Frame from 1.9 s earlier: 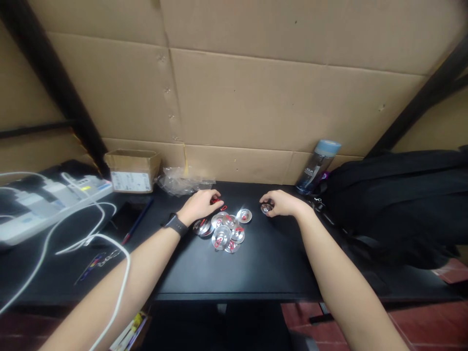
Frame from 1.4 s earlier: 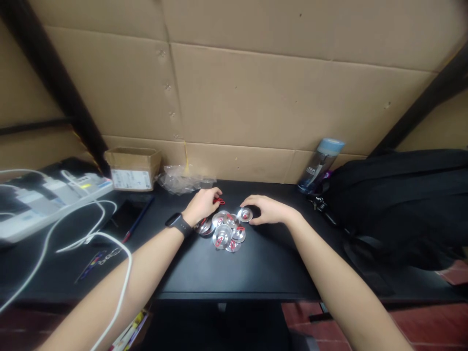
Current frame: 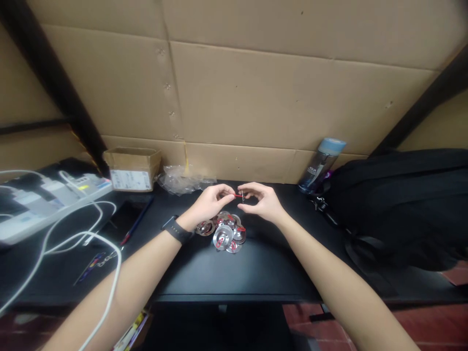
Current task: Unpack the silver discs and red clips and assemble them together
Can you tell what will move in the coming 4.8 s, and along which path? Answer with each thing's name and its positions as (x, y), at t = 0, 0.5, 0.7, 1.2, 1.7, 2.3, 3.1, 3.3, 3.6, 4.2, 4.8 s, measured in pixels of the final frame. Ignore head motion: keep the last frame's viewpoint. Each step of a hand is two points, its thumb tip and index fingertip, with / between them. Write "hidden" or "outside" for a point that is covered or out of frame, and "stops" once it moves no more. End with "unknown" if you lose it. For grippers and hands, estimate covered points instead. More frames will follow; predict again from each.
silver disc: (243, 196) (267, 199) (268, 206) (270, 207) (272, 209) (272, 209) hidden hidden hidden hidden hidden
silver disc: (233, 221) (233, 221) (233, 221) (234, 221) (233, 207) (233, 201) (269, 207) (270, 209) (266, 209) stops
silver disc: (239, 233) (239, 233) (239, 233) (239, 233) (239, 233) (239, 233) (239, 233) (239, 233) (239, 233) (240, 230) (237, 204)
red clip: (238, 196) (221, 202) (221, 202) hidden hidden hidden hidden hidden hidden hidden hidden
red clip: hidden hidden hidden hidden (233, 207) (235, 201) (223, 201) (222, 202) hidden hidden hidden
red clip: hidden hidden hidden hidden hidden hidden (241, 229) (241, 229) (241, 229) (244, 232) (241, 203)
left hand: (236, 196)/(236, 196) (219, 200)/(220, 201) (219, 201)/(219, 202) (216, 195)/(217, 197) (221, 196)/(223, 197) (234, 207)/(234, 201) (219, 201)/(222, 203) (220, 202)/(222, 202) (218, 197)/(220, 197) (219, 196)/(220, 197) (237, 209)/(239, 206)
right hand: (240, 206)/(238, 189) (266, 207)/(262, 192) (270, 215)/(264, 201) (239, 230)/(227, 212) (234, 216)/(228, 200) (234, 210)/(230, 196) (274, 212)/(266, 201) (270, 208)/(265, 199) (251, 226)/(245, 212) (243, 240)/(234, 227) (240, 209)/(240, 199)

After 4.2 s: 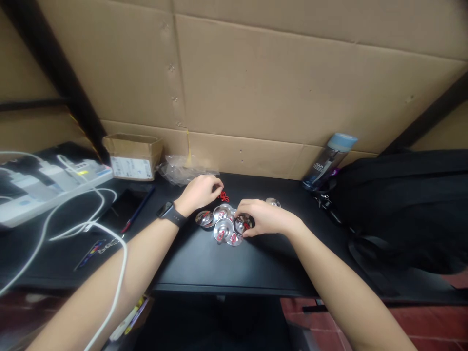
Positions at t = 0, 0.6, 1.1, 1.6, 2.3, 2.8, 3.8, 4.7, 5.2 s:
silver disc: (243, 223) (241, 198) (238, 194) (260, 184) (273, 202) (273, 203) (272, 202) hidden hidden
silver disc: hidden (244, 224) (244, 224) (244, 224) (244, 224) (244, 224) (244, 224) (248, 188) (241, 191)
red clip: (246, 225) (246, 196) (241, 194) (224, 190) (222, 193) hidden hidden hidden hidden
red clip: hidden (243, 226) (243, 226) (243, 226) (243, 226) (243, 226) (243, 226) (241, 187) (242, 189)
left hand: (222, 188)/(223, 190) (241, 202)/(243, 199) (240, 195)/(240, 194) (219, 190)/(220, 191) (227, 200)/(227, 189) (226, 196)/(228, 195) (226, 196)/(227, 195) (232, 190)/(234, 189) (240, 195)/(241, 197)
right hand: (245, 234)/(237, 221) (245, 203)/(244, 192) (237, 206)/(233, 191) (258, 192)/(256, 177) (276, 209)/(271, 199) (275, 213)/(268, 200) (277, 207)/(270, 203) (247, 199)/(251, 188) (240, 200)/(243, 187)

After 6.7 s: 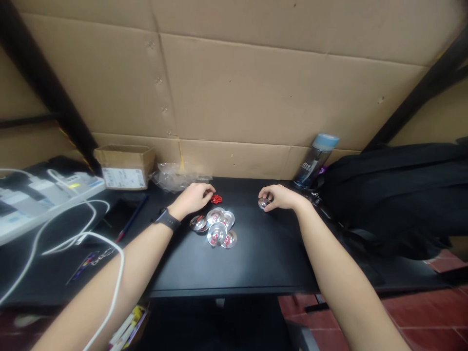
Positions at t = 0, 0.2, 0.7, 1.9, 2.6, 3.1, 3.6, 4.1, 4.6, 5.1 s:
silver disc: (227, 218) (227, 218) (227, 216) (227, 194) (252, 183) (264, 201) stops
silver disc: (217, 233) (217, 233) (217, 233) (217, 233) (217, 233) (217, 233) (217, 233) (215, 234) (227, 195) (230, 198)
red clip: hidden hidden hidden (231, 194) (215, 191) (216, 198) hidden hidden hidden hidden
red clip: hidden hidden hidden hidden hidden hidden (215, 239) (215, 241) (232, 195) (233, 198)
left hand: (212, 193)/(216, 193) (211, 194)/(219, 194) (210, 193)/(219, 194) (226, 196)/(226, 198) (212, 194)/(210, 195) (213, 197)/(212, 199) (212, 195)/(212, 197) (212, 194)/(212, 197) (229, 202)/(231, 199) (227, 197)/(227, 199)
right hand: (266, 211)/(261, 200) (262, 206)/(259, 198) (221, 221)/(210, 215) (227, 201)/(227, 191) (249, 192)/(248, 180) (265, 209)/(259, 196) (267, 209)/(259, 198) (215, 243)/(213, 244) (233, 194)/(231, 195) (227, 208)/(224, 192)

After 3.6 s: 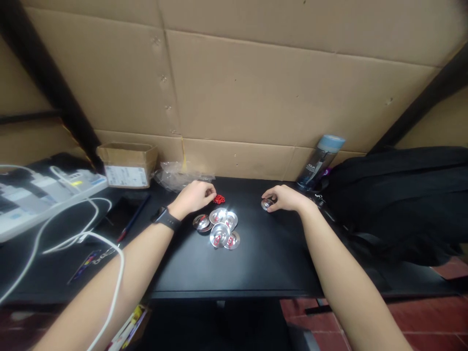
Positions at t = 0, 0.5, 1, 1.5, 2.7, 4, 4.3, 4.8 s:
silver disc: (219, 235) (217, 235) (230, 196) (233, 199) hidden hidden hidden hidden
silver disc: hidden hidden (220, 234) (220, 234) (220, 234) (240, 196) stops
red clip: (217, 240) (217, 242) (235, 196) (235, 199) (218, 197) hidden hidden hidden
red clip: hidden hidden (220, 235) (220, 235) (220, 235) (240, 197) stops
left hand: (214, 195)/(215, 197) (214, 194)/(214, 197) (232, 203)/(234, 200) (230, 198)/(230, 200) (216, 196)/(214, 198) (231, 192)/(228, 191) (237, 196)/(240, 198) (238, 196)/(237, 197)
right hand: (270, 211)/(262, 199) (218, 244)/(216, 245) (236, 195)/(234, 196) (230, 209)/(227, 192) (252, 206)/(248, 197) (244, 194)/(241, 197) (241, 195)/(240, 196) (237, 200)/(234, 193)

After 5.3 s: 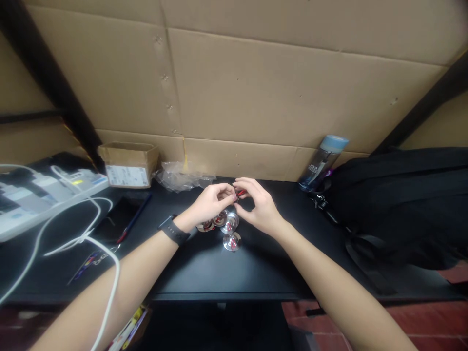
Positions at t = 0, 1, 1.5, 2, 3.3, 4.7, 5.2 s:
silver disc: (238, 192) (268, 197) (270, 203) (268, 202) (275, 206) stops
silver disc: (219, 218) (219, 218) (219, 218) (219, 218) (235, 193) (241, 192) (259, 183)
red clip: (241, 193) (220, 195) hidden hidden hidden hidden hidden
red clip: hidden hidden (222, 216) (222, 216) (238, 191) (233, 193) (221, 193)
left hand: (238, 196)/(237, 198) (216, 195)/(217, 196) (213, 193)/(215, 196) (214, 192)/(215, 194) (234, 197)/(237, 194) (232, 192)/(232, 193) (219, 193)/(217, 195)
right hand: (238, 204)/(232, 187) (265, 203)/(264, 194) (272, 211)/(265, 197) (267, 213)/(259, 200) (233, 201)/(238, 185) (235, 200)/(234, 185) (252, 188)/(255, 167)

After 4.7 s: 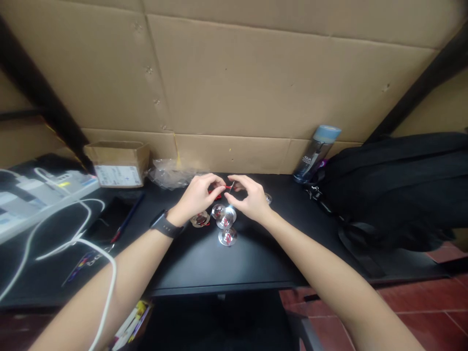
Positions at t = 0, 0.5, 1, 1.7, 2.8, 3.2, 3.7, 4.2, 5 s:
silver disc: (233, 186) (252, 177) (260, 185) (264, 198) hidden hidden hidden hidden hidden
silver disc: (200, 218) (200, 218) (200, 218) (200, 218) (232, 190) (231, 191) (216, 183) (203, 176) (217, 185)
red clip: (227, 188) (216, 189) (218, 194) hidden hidden hidden hidden hidden hidden
red clip: hidden hidden hidden (201, 217) (231, 191) (231, 189) (231, 186) (229, 191) hidden
left hand: (225, 187)/(225, 189) (214, 189)/(211, 191) (219, 196)/(213, 198) (212, 198)/(208, 200) (227, 189)/(221, 186) (233, 205)/(234, 182) (225, 192)/(224, 175) (210, 185)/(209, 169) (217, 193)/(217, 168)
right hand: (228, 195)/(227, 180) (246, 182)/(248, 161) (257, 194)/(255, 182) (266, 206)/(260, 195) (227, 194)/(228, 191) (232, 194)/(228, 193) (237, 188)/(236, 192) (235, 191)/(233, 193) (225, 193)/(219, 178)

